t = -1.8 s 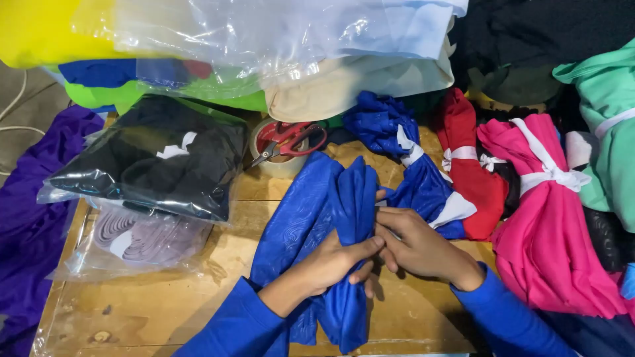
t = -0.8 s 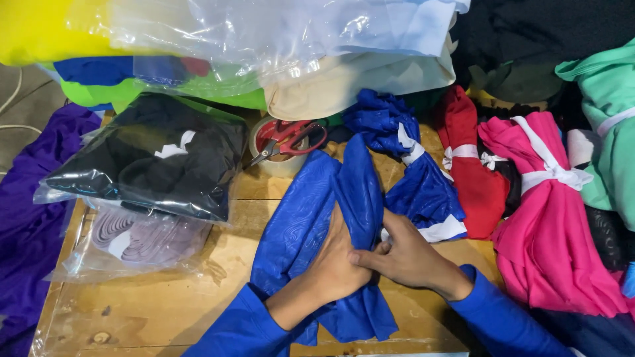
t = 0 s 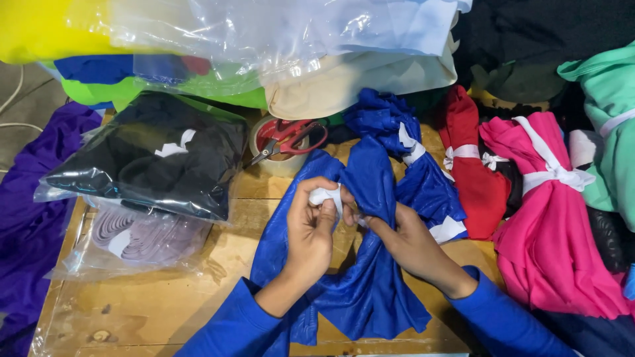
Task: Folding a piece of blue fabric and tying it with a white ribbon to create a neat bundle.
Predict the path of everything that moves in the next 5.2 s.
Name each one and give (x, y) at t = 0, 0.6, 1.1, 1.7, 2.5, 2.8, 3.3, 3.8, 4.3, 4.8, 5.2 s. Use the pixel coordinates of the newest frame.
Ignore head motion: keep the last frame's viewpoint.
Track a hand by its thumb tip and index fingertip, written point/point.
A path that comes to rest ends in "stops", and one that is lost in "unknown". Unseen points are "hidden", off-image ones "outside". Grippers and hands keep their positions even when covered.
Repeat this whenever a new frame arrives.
blue patterned fabric piece: (278, 241) (278, 241) (301, 273) (298, 258) (337, 242) (343, 243) (377, 234) (406, 196) (427, 184) (434, 189) (377, 193)
gathered bunch of blue fabric: (377, 240) (379, 241) (386, 238) (392, 239) (392, 292) stops
white ribbon strip: (332, 201) (327, 199) (346, 213) (360, 222) (467, 249) stops
left hand: (329, 198)/(336, 187) (299, 184)/(303, 163) (312, 225)/(305, 164) (309, 200)/(306, 198) (308, 184)/(319, 182) (336, 202)/(328, 181) (312, 183)/(325, 182) (311, 211)/(307, 195) (314, 188)/(310, 177) (298, 234)/(315, 161) (299, 222)/(319, 169)
right hand: (364, 213)/(361, 224) (376, 218)/(379, 223) (390, 221)/(401, 217) (409, 227)/(420, 212) (355, 249)/(364, 199) (361, 238)/(361, 240) (394, 202)/(374, 181) (445, 136)/(421, 129) (484, 118)/(458, 106) (524, 113)/(490, 108) (425, 123)/(442, 84)

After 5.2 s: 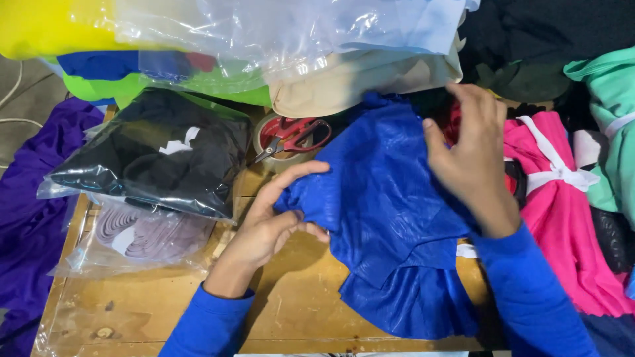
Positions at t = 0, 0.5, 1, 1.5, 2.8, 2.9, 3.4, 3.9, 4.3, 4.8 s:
blue patterned fabric piece: (387, 193) (390, 178) (373, 165) (371, 170) (380, 265) (374, 260) (369, 255) stops
white ribbon strip: (466, 251) (466, 251) (400, 217) (361, 245) hidden hidden hidden hidden hidden hidden
left hand: (304, 221)/(325, 168) (305, 210)/(316, 153) (299, 195)/(306, 147) (279, 181)/(295, 163) (300, 206)/(308, 207) (299, 198)/(304, 187) (284, 167)/(292, 159) (281, 173)/(293, 168) (302, 207)/(301, 214) (324, 202)/(326, 196)
right hand: (431, 122)/(449, 84) (340, 238)/(355, 202) (403, 192)/(386, 187) (373, 203)/(362, 207) (434, 186)/(419, 183) (421, 174)/(413, 170) (430, 171)/(424, 157) (439, 172)/(425, 164) (437, 198)/(433, 197) (417, 204)/(415, 191)

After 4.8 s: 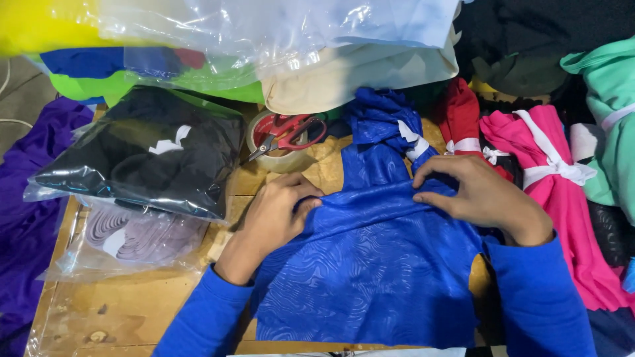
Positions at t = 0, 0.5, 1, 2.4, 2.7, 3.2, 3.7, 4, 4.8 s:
blue patterned fabric piece: (367, 258) (368, 254) (367, 257) (365, 249) stops
left hand: (320, 200)/(322, 195) (317, 185)/(317, 178) (304, 193)/(311, 186) (309, 213)/(315, 190) (298, 199)/(306, 190) (284, 167)/(292, 150) (291, 165)/(294, 169) (293, 180)/(300, 174) (305, 181)/(317, 168)
right hand: (415, 201)/(413, 189) (418, 180)/(416, 174) (416, 200)/(413, 185) (421, 203)/(410, 183) (427, 175)/(420, 170) (427, 164)/(424, 153) (427, 194)/(417, 188) (428, 198)/(414, 188) (412, 191)/(411, 177)

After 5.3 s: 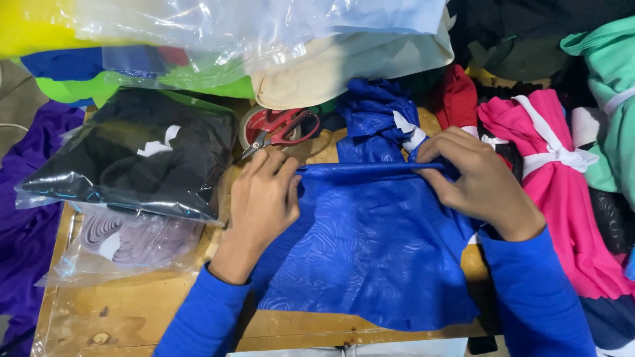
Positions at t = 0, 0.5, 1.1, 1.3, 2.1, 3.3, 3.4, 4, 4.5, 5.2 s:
blue patterned fabric piece: (365, 238) (367, 220) (367, 224) (366, 221) (366, 240) (366, 221) (366, 221) (380, 263) (400, 167) (381, 211)
left hand: (294, 176)/(292, 173) (317, 192)/(309, 171) (288, 168)/(293, 166) (290, 162)/(290, 162) (312, 220)/(307, 202) (284, 168)/(293, 162) (285, 170)/(292, 169) (323, 240)/(329, 255) (291, 234)/(286, 221) (322, 246)/(296, 254)
right hand: (418, 167)/(421, 166) (418, 165)/(410, 149) (421, 180)/(415, 167) (424, 179)/(419, 165) (427, 218)/(420, 197) (428, 175)/(424, 169) (428, 177)/(412, 159) (434, 245)/(417, 238) (519, 189)/(513, 170) (459, 251)/(446, 230)

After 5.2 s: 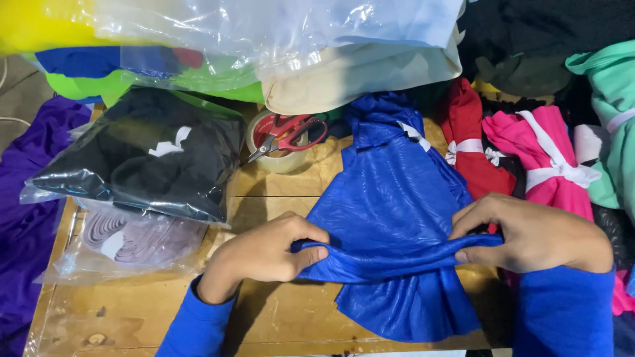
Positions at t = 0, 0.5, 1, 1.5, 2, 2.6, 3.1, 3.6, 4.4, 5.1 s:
blue patterned fabric piece: (387, 218) (384, 220) (383, 217) (384, 207) (382, 192) (380, 262) (373, 256) (372, 254) (370, 256) (372, 265)
left hand: (327, 251)/(301, 258) (313, 261)/(309, 250) (347, 289)/(335, 255) (343, 262)/(342, 249) (326, 197)/(323, 184) (328, 206)/(327, 202) (316, 207)/(318, 198) (291, 202)/(308, 198) (323, 213)/(312, 202) (313, 224)/(323, 207)
right hand: (462, 261)/(450, 240) (442, 244)/(450, 233) (427, 252)/(409, 247) (411, 251)/(404, 243) (428, 191)/(426, 181) (427, 225)/(417, 203) (432, 212)/(421, 200) (441, 221)/(437, 216) (419, 232)/(430, 220) (423, 238)/(424, 219)

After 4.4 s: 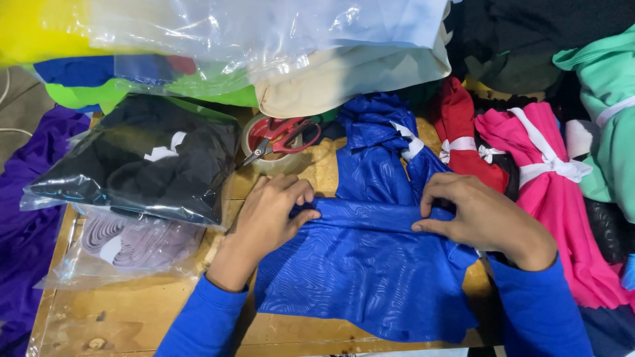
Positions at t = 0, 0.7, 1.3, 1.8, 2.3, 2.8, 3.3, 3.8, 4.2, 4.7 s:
blue patterned fabric piece: (365, 256) (368, 265) (368, 242) (382, 177) (371, 208) (371, 211) (369, 208) (367, 206) (362, 204) (365, 190)
left hand: (318, 214)/(306, 203) (308, 225)/(318, 208) (313, 209)/(310, 200) (278, 186)/(297, 190) (310, 246)/(313, 232) (311, 233)/(315, 216) (330, 268)/(329, 236) (319, 251)/(329, 227) (315, 240)/(323, 228) (308, 198)/(322, 184)
right hand: (413, 231)/(424, 219) (417, 237)/(419, 218) (420, 200)/(418, 185) (461, 161)/(467, 168) (431, 242)/(447, 237) (433, 242)/(435, 224) (404, 263)/(404, 239) (402, 237)/(408, 227) (403, 250)/(403, 223) (415, 195)/(409, 185)

